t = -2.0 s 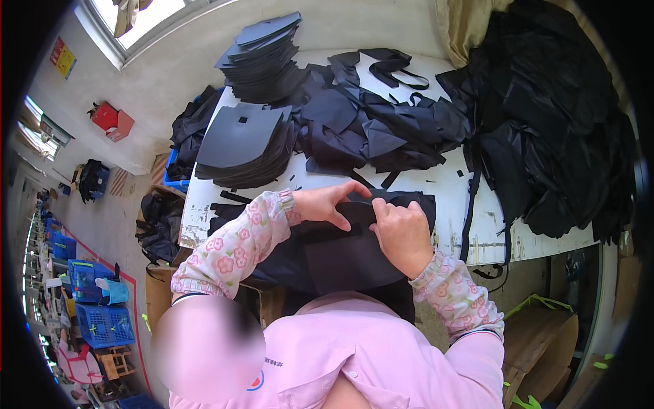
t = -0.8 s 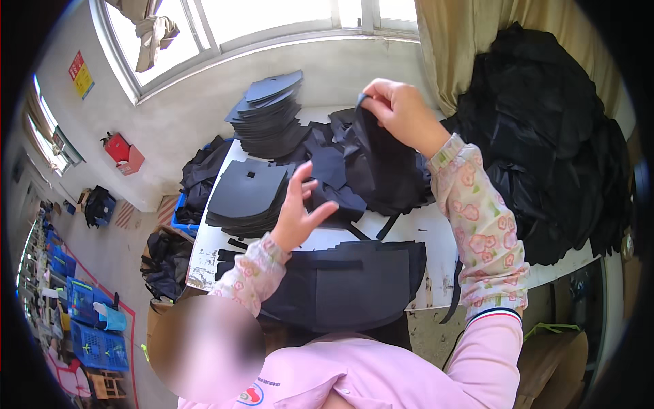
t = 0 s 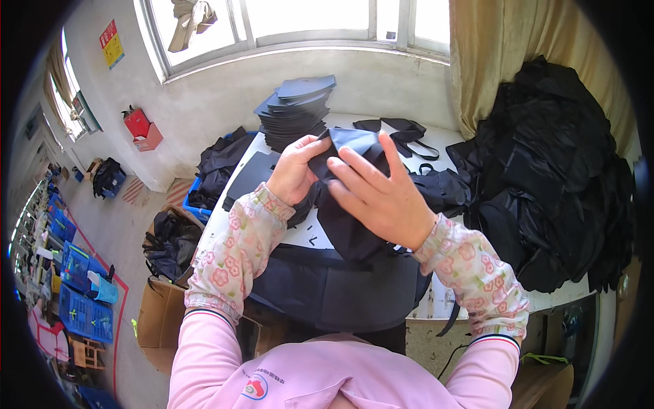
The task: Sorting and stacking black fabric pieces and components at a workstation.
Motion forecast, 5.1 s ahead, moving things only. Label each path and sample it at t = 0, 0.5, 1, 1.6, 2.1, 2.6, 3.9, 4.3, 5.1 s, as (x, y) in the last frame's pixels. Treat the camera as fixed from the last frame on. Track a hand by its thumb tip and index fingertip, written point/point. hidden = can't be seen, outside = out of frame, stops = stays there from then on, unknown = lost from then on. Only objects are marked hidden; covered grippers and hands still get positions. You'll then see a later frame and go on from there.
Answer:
black fabric piece with strap: (347, 210) (357, 191) (399, 200) (314, 296) (316, 284) (290, 293) stops
dark gray slotted panel: (250, 178) (250, 178) (250, 178) (250, 178) (250, 178) (250, 178) (294, 211) (322, 262) (365, 289)
left hand: (324, 137)/(328, 141) (357, 189)/(344, 154) (259, 213)/(259, 206) (221, 274)/(218, 268) (242, 264)/(237, 258) (257, 246)/(262, 232) (260, 240)/(267, 223) (321, 251)/(324, 240) (194, 234)/(192, 232)
right hand: (357, 195)/(337, 186) (342, 91)/(324, 79) (526, 130)/(511, 120) (415, 276)/(417, 276) (366, 304)/(366, 270) (347, 276)/(342, 239) (331, 226)/(333, 223) (342, 237)/(325, 240) (387, 275)/(389, 254)

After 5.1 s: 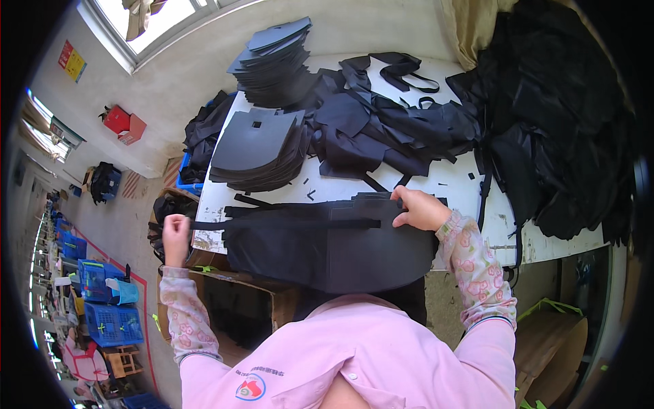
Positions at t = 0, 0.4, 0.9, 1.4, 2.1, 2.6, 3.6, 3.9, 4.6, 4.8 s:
black fabric piece with strap: hidden hidden (359, 154) (359, 154) (321, 146) (314, 248) (354, 249) (333, 216) (329, 241) (330, 232)
dark gray slotted panel: (376, 245) (367, 249) (376, 252) (386, 243) (369, 268) stops
left hand: (189, 211)/(187, 209) (359, 228)/(370, 202) (361, 239)/(386, 210) (370, 261)/(392, 221) (291, 169)/(320, 164) (326, 192)/(335, 172) (339, 225)/(350, 206) (335, 195)/(334, 190) (338, 210)/(342, 196) (352, 223)/(335, 175)
right hand: (400, 225)/(400, 201) (389, 228)/(389, 200) (393, 226)/(393, 206) (399, 212)/(402, 193) (336, 196)/(333, 177) (331, 239)/(325, 232) (373, 180)/(373, 185) (424, 156)/(419, 136) (366, 189)/(361, 175) (360, 178)/(361, 168)

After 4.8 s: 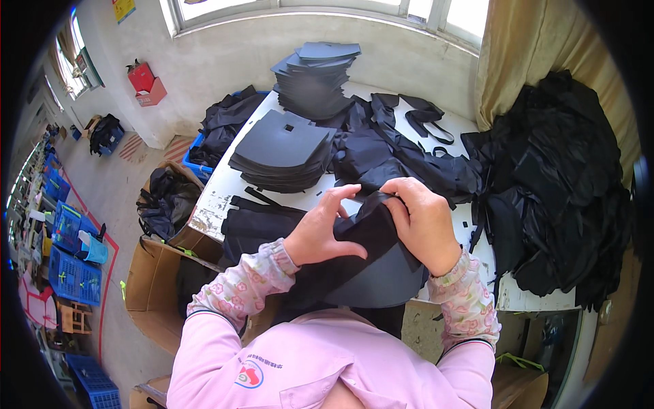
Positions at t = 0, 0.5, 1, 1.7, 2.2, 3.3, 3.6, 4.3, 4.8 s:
black fabric piece with strap: (353, 240) (325, 243) (315, 285) (320, 252) (319, 226) stops
dark gray slotted panel: (281, 141) (281, 141) (281, 141) (281, 141) (281, 141) (313, 179) (331, 234) (341, 257) (371, 268)
left hand: (364, 239)/(360, 192) (251, 237)/(257, 227) (215, 250)/(210, 245) (235, 223)/(230, 217) (294, 214)/(291, 214) (268, 199)/(277, 181) (304, 260)/(317, 215) (236, 183)/(238, 181) (261, 206)/(255, 185)
right hand: (387, 200)/(390, 191) (407, 268)/(415, 259) (407, 277)/(415, 269) (366, 294)/(363, 254) (338, 240)/(338, 204) (348, 197)/(352, 198) (341, 211)/(341, 207) (370, 242)/(366, 221) (392, 251)/(388, 226)

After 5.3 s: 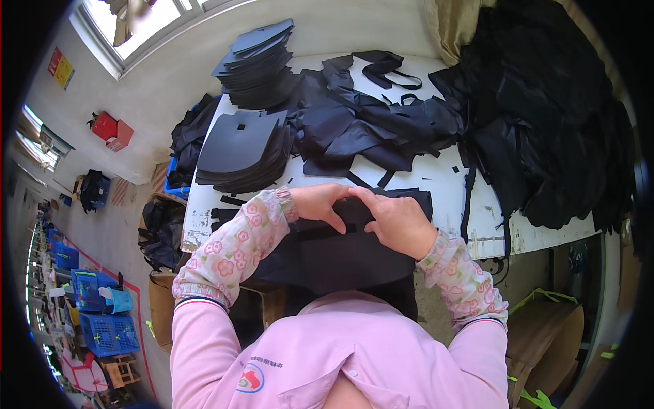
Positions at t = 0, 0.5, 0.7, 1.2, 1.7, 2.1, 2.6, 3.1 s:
black fabric piece with strap: hidden hidden (348, 148) (345, 143) (312, 141) (301, 199) (297, 237) (258, 194)
left hand: (343, 236)/(366, 211) (356, 229)/(366, 187) (355, 283)/(372, 237) (357, 283)/(373, 239) (282, 168)/(326, 170) (297, 165)/(301, 151) (306, 192)/(319, 161) (270, 137)/(295, 117)
right hand: (371, 230)/(357, 193) (377, 213)/(372, 181) (395, 183)/(398, 168) (376, 162)/(373, 153) (343, 156)/(339, 150) (322, 244)/(313, 230) (305, 137)/(287, 144) (284, 135)/(261, 141)

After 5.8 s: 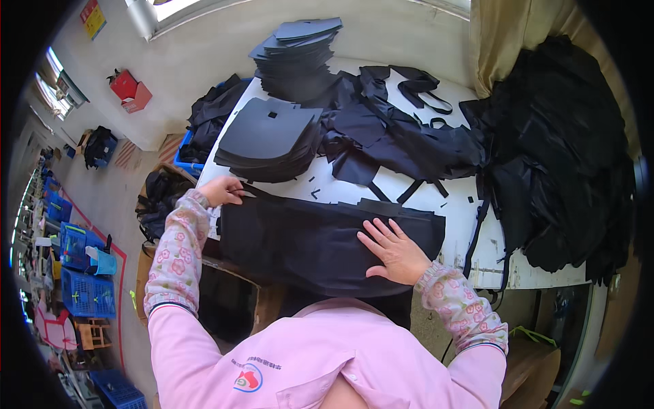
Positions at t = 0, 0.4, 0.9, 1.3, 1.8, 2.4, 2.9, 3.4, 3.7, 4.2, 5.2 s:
dark gray slotted panel: (265, 128) (265, 128) (265, 128) (267, 131) (259, 126) (297, 157) (339, 206) (336, 229) (353, 245) (379, 253) (388, 250)
left hand: (241, 203)/(242, 196) (217, 180)/(212, 188) (279, 159)/(266, 141) (273, 164)/(271, 144) (258, 149)/(266, 129) (244, 198)/(251, 174) (285, 270)/(311, 244) (316, 207)/(325, 199) (195, 176)/(192, 177) (299, 205)/(299, 181) (377, 233)/(391, 189)
right hand: (368, 275)/(362, 235) (372, 258)/(361, 219) (335, 205)/(330, 196) (331, 208)/(326, 212) (324, 209)/(321, 209) (339, 172)/(340, 175) (345, 187)/(346, 179) (352, 217)/(334, 214) (377, 217)/(369, 196) (388, 233)/(383, 207) (397, 229)/(395, 203)

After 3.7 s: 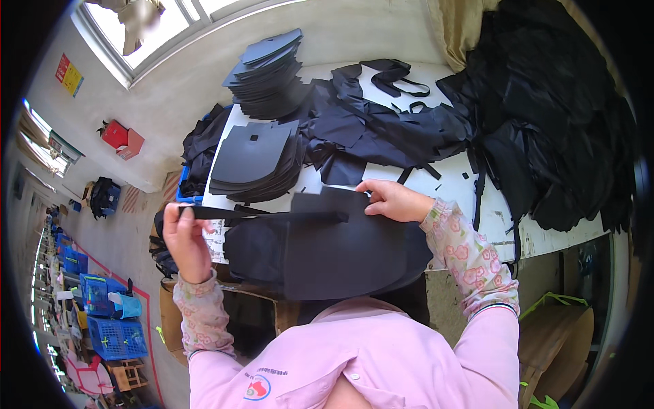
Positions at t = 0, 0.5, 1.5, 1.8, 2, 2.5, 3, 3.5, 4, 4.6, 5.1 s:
black fabric piece with strap: hidden hidden hidden (385, 141) (383, 146) (346, 174) (319, 225) (342, 246) (321, 229) (311, 224) (330, 232)
dark gray slotted panel: (342, 245) (369, 249) (370, 244) (383, 250) stops
left hand: (187, 210)/(185, 210) (290, 217)/(286, 195) (370, 229)/(376, 183) (354, 301)/(384, 266) (358, 301)/(386, 265) (318, 182)/(339, 162) (268, 180)/(281, 177) (319, 206)/(322, 184) (303, 179)/(316, 173) (283, 196)/(268, 189) (237, 196)/(233, 186)
right hand: (368, 213)/(358, 195) (384, 226)/(374, 203) (391, 221)/(384, 196) (403, 183)/(404, 175) (400, 182)/(400, 175) (340, 150)/(330, 134) (365, 173)/(349, 146) (386, 185)/(378, 174) (376, 146)/(365, 144) (317, 169)/(325, 162) (297, 226)/(290, 216)

